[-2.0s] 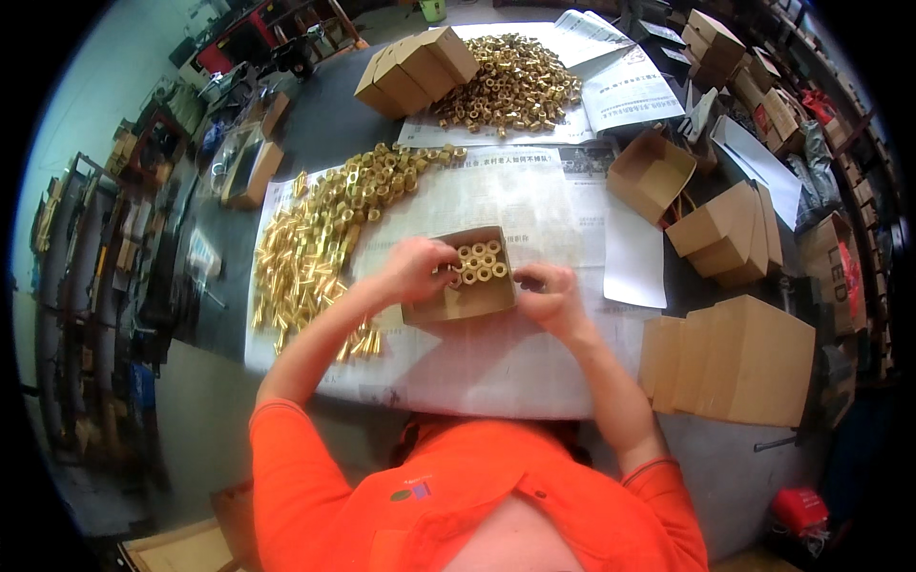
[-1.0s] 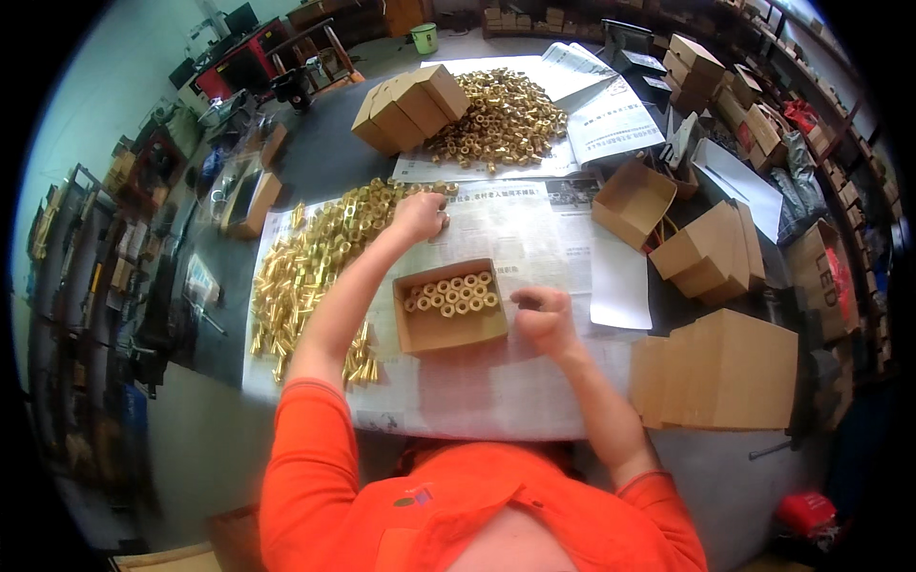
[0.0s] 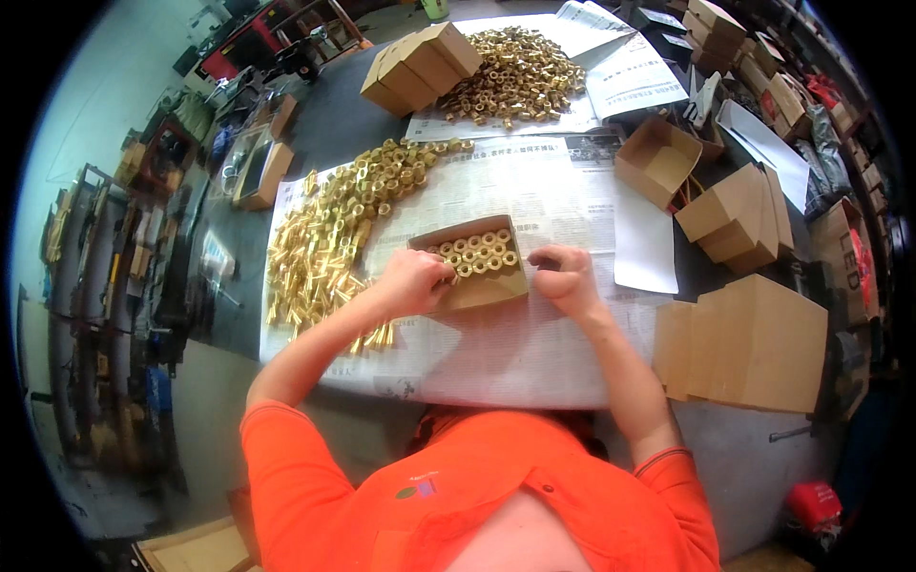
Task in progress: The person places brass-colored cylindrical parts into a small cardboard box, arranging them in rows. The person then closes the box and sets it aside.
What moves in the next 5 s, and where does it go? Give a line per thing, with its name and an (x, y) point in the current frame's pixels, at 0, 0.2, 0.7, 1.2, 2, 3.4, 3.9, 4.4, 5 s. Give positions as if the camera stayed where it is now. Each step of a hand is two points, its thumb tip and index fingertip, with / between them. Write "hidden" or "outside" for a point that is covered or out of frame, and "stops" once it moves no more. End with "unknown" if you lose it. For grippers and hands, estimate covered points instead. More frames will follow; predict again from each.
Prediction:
brass cylindrical part: hidden hidden hidden hidden (466, 149) (435, 277) stops
left hand: (443, 287)/(444, 281) (443, 285)/(443, 281) (444, 281)/(448, 276) (467, 155)/(461, 144) (471, 153)/(460, 150) (437, 281)/(426, 281) (437, 282)/(430, 284) (439, 176)/(435, 173) (457, 155)/(448, 153)

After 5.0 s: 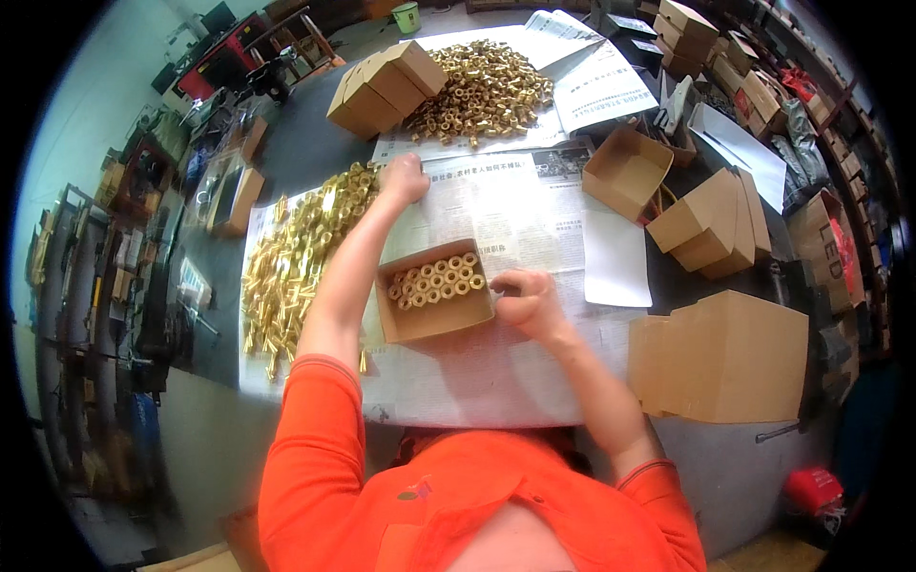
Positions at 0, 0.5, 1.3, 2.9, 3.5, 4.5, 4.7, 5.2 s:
brass cylindrical part: hidden (388, 290) (397, 315) stops
brass cylindrical part: hidden hidden hidden (388, 250) (385, 229) (415, 312) stops
left hand: (425, 176)/(416, 173) (388, 297)/(386, 290) (400, 320)/(393, 322) (389, 228)/(390, 238) (391, 237)/(383, 230) (411, 323)/(411, 314) (412, 323)/(409, 313) (353, 251)/(358, 243)

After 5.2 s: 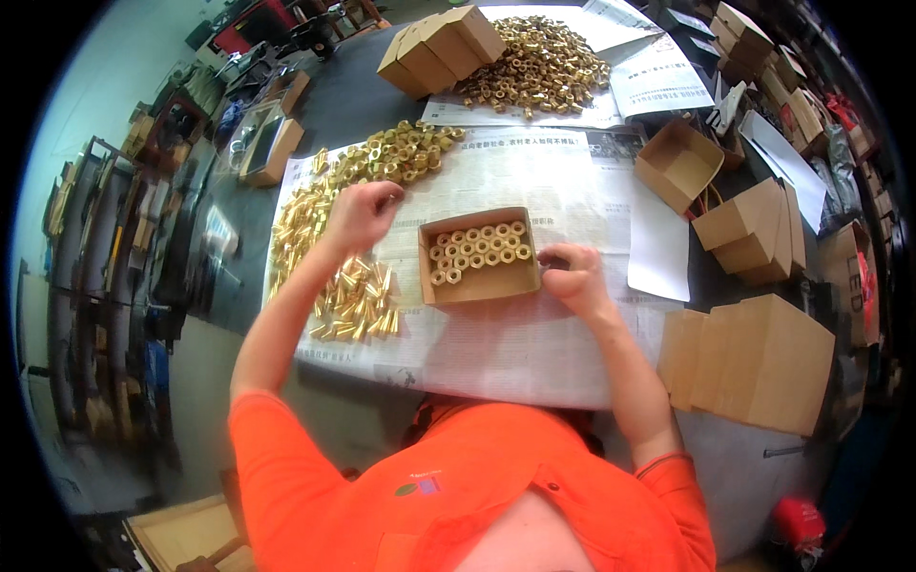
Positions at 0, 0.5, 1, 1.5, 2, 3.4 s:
brass cylindrical part: hidden (398, 192) (418, 209) (415, 203) (472, 280) (470, 274)
left hand: (396, 208)/(402, 201) (400, 199)/(390, 199) (416, 200)/(414, 212) (419, 206)/(410, 203) (465, 288)/(469, 279) (367, 233)/(357, 234)

